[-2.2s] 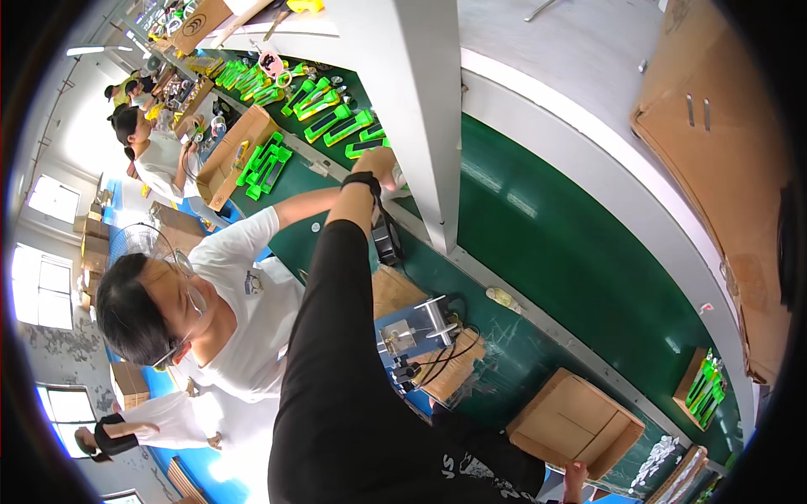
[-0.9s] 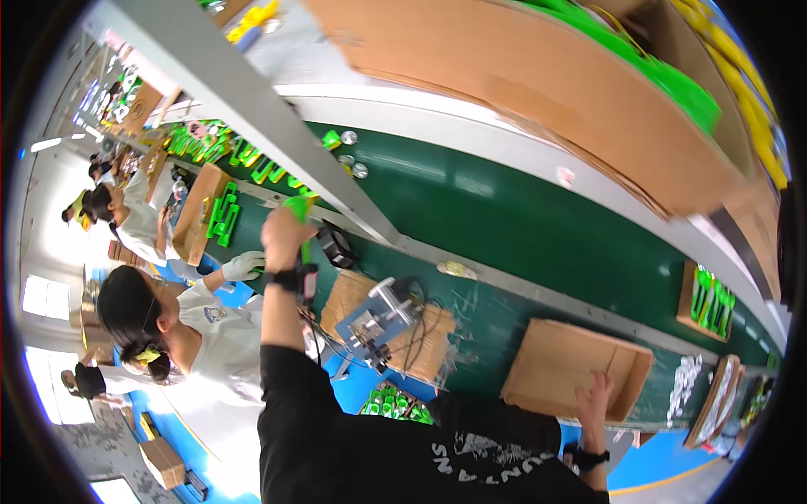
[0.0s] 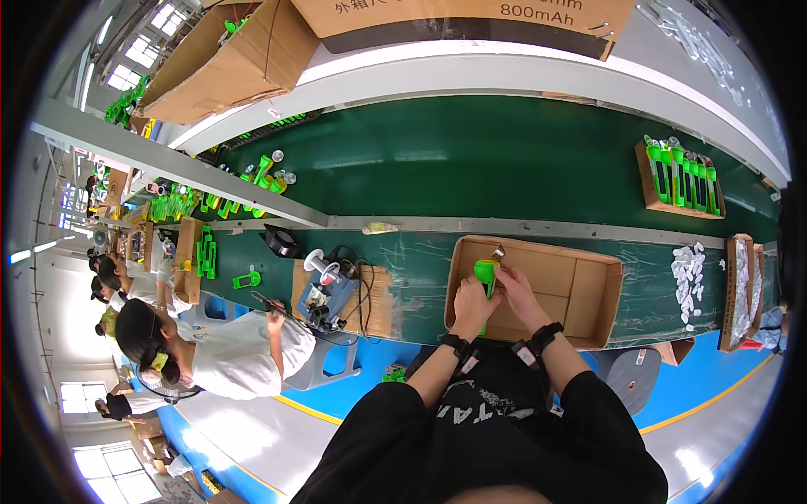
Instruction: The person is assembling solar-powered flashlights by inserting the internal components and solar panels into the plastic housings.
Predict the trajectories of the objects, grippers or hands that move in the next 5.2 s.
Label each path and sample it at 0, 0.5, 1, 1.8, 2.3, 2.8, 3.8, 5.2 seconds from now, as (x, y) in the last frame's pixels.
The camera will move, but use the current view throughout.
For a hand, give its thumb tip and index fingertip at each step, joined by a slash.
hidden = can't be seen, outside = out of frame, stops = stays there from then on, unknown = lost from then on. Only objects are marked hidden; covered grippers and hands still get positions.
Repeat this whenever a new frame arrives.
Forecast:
green and yellow solar flashlight: (484, 282) (469, 280) (469, 299) stops
green and yellow solar flashlight: hidden hidden hidden (275, 198) (284, 199) (248, 190) (520, 286) (507, 294)
left hand: (497, 292)/(478, 282) (481, 298)/(462, 287) (454, 292)/(431, 279) (269, 204)/(265, 194) (276, 196)/(276, 195) (251, 212)/(246, 202) (511, 323)/(502, 315) (386, 284)/(381, 284)
right hand: (497, 268)/(494, 262) (482, 247)/(482, 255) (492, 255)/(499, 243) (547, 278)/(556, 271) (553, 297)/(565, 290) (549, 299)/(554, 292) (519, 295)/(519, 283) (523, 299)/(530, 302)

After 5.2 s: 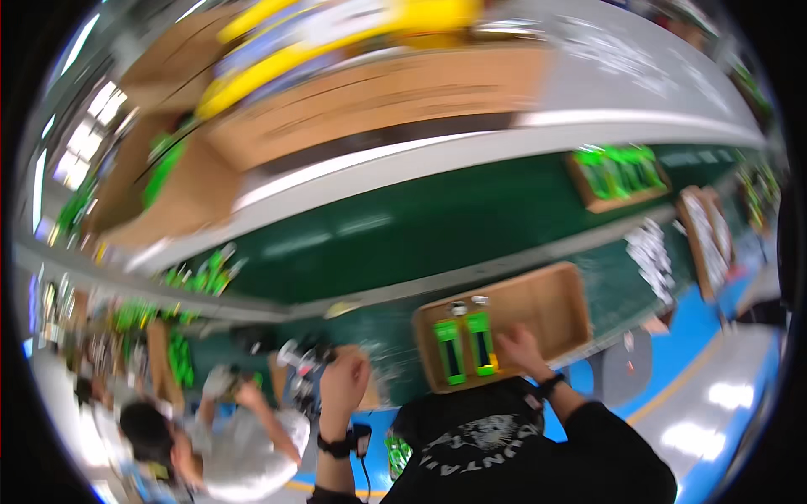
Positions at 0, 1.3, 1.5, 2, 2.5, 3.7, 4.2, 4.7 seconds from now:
green and yellow solar flashlight: (194, 277) (194, 277) (197, 273) (196, 272) (159, 288) (520, 318) (517, 308) (503, 311)
green and yellow solar flashlight: (199, 295) (199, 295) (204, 288) (202, 284) (163, 304) (549, 344) (566, 326) (546, 325)
left hand: (364, 362)/(359, 363) (218, 278)/(219, 278) (226, 281)/(222, 274) (233, 287)/(223, 277) (200, 303)/(191, 294) (513, 346)/(503, 340) (524, 336)/(513, 318) (515, 338)/(507, 321)
right hand: (498, 336)/(505, 336) (413, 325)/(413, 308) (427, 331)/(426, 310) (425, 341)/(422, 319) (415, 356)/(410, 342) (513, 343)/(517, 326) (543, 312)/(545, 298) (521, 317)/(516, 300)

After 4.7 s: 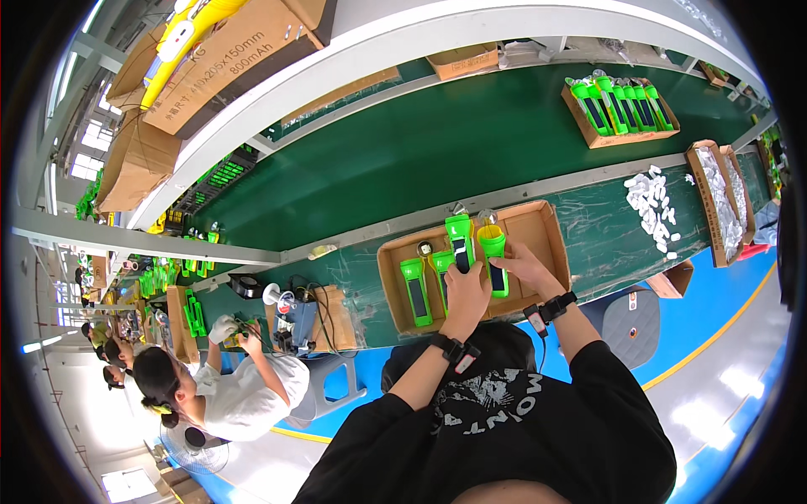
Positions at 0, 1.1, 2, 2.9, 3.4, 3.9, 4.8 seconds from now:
green and yellow solar flashlight: (462, 248) (467, 264) (476, 261) (467, 270) stops
green and yellow solar flashlight: (163, 271) (163, 271) (163, 271) (163, 271) (187, 263) (191, 258) (196, 248)
green and yellow solar flashlight: (211, 252) (211, 252) (211, 252) (211, 252) (211, 252) (224, 239) (223, 232)
left hand: (486, 281)/(478, 262) (489, 298)/(481, 272) (492, 301)/(483, 278) (211, 263)/(211, 262) (232, 253)/(222, 248) stops
right hand: (491, 258)/(489, 240) (487, 263)/(497, 254) (497, 260)/(508, 249) (504, 250)/(512, 238) (454, 248)/(457, 224) (483, 270)/(481, 245) (451, 293)/(458, 282)

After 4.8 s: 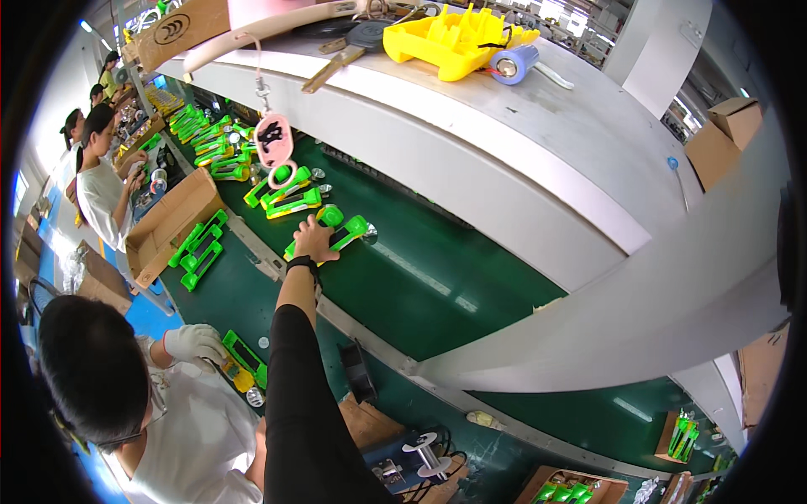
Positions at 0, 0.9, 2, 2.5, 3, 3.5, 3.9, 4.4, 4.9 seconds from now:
green and yellow solar flashlight: (315, 231) (300, 408) (595, 498) (573, 495) (574, 497) (601, 502) stops
green and yellow solar flashlight: (342, 238) (454, 494) (629, 503) (611, 500) (609, 500) outside (665, 502) (685, 486) outside
shallow cardboard tray: (574, 488) (574, 488) (574, 488) (574, 488) (565, 498) (590, 497) (597, 497) stops
left hand: (322, 263)/(320, 241) (362, 449)/(310, 424) outside/(596, 499) outside/(574, 497) outside/(578, 500) outside outside/(631, 503) (661, 490)/(657, 487) outside/(655, 498)
right hand: outside outside outside outside/(610, 501) outside/(593, 499) outside outside/(635, 497) outside/(670, 492) outside

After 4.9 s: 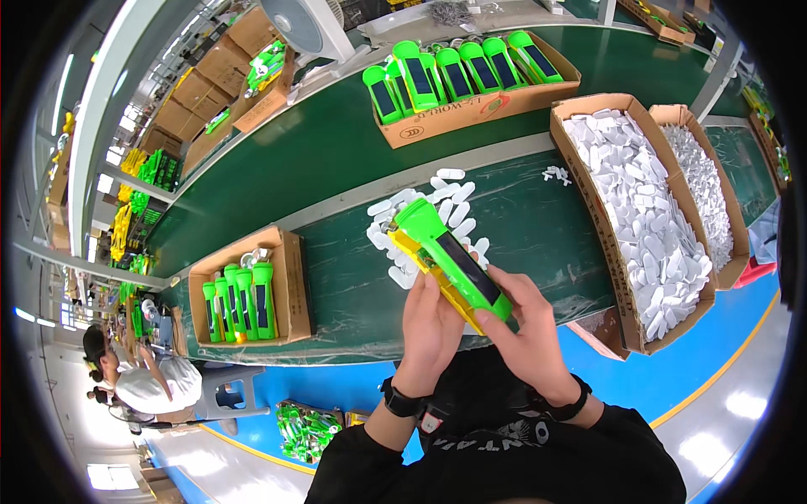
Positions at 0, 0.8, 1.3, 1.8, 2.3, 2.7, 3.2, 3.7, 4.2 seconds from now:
green and yellow solar flashlight: (449, 263) (440, 259) (405, 261) (387, 274) (395, 263) (397, 266) (402, 266) (394, 270) (394, 280)
left hand: (425, 269)/(449, 245) (428, 268)/(433, 236) (389, 269)/(400, 243) unknown
right hand: (483, 315)/(491, 270) (497, 296)/(490, 270) (463, 296)/(458, 271) (440, 298)/(431, 278) (440, 284)/(434, 258) (440, 277)/(436, 253) (449, 278)/(443, 257) (449, 287)/(441, 270) (439, 316)/(436, 291)

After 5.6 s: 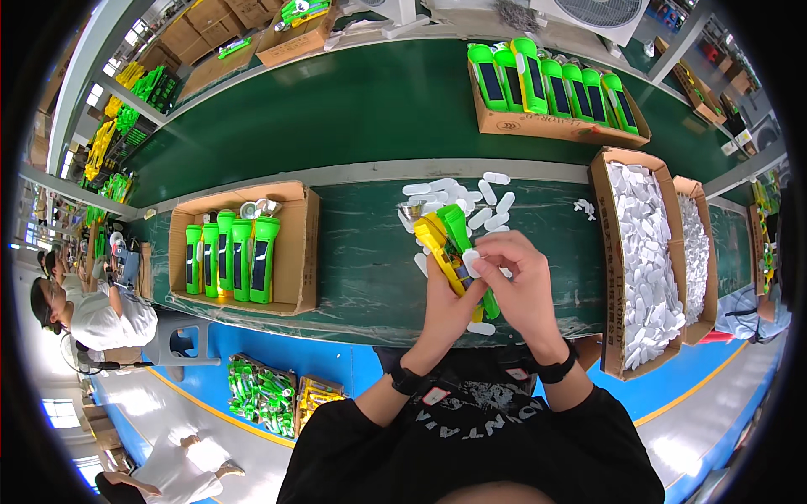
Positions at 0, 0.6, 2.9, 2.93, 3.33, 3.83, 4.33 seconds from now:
green and yellow solar flashlight: (451, 256) (452, 252) (453, 309) (455, 311) (457, 313) (472, 276) (479, 268)
white oval plastic cover: (473, 262) (456, 266) (440, 299) (442, 301) (463, 301) (453, 276) (464, 281)
small white switch button: hidden hidden hidden hidden hidden (512, 271) (491, 281)
left hand: (486, 276)/(460, 245) (488, 276)/(459, 240) (453, 311)/(461, 276) (456, 318)/(465, 276) (468, 319)/(465, 278) (491, 307)/(453, 248) (492, 302)/(453, 248)
right hand: (479, 262)/(480, 253) (459, 267)/(467, 262) (573, 220)/(577, 208) (575, 214)/(579, 204) (571, 209)/(574, 207) (515, 270)/(517, 260) (491, 283)/(494, 271)

